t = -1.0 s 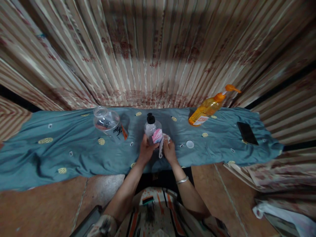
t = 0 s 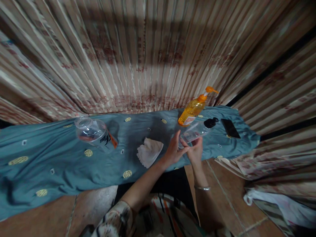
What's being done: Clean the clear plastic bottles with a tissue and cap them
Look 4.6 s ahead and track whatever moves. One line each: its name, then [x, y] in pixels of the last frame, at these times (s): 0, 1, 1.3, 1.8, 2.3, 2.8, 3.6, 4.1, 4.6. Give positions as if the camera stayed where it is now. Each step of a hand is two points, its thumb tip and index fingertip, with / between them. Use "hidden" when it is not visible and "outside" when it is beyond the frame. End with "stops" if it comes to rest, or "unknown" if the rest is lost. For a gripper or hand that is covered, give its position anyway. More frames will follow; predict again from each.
clear bottle with black cap and pink label: [196, 132] [195, 125] stops
clear bottle with orange label: [96, 133] [96, 133] [96, 133] [96, 133] [103, 135] [129, 139] [136, 142] stops
white bottle cap: [181, 145] [181, 145] [181, 145] [181, 146] [158, 144] [137, 133] [140, 137] [141, 134] [140, 133]
left hand: [189, 149]/[182, 131] [183, 156]/[181, 141] [171, 160]/[167, 142] [118, 163]/[85, 157] [119, 145]/[98, 137] [127, 149]/[114, 140] [129, 150]/[119, 140] stops
right hand: [181, 139]/[192, 133] [184, 131]/[198, 128] [181, 144]/[188, 138] [179, 147]/[182, 142] [156, 146]/[160, 140] [139, 141]/[139, 126] [142, 144]/[145, 137] [144, 140]/[143, 131] [144, 140]/[142, 132]

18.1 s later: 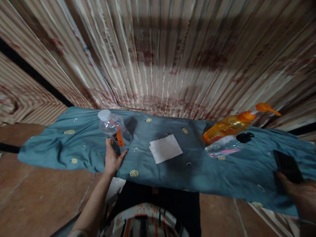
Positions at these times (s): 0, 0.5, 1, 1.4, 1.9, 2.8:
smartphone: hidden hidden [201, 185] [179, 162] [166, 160] [159, 157]

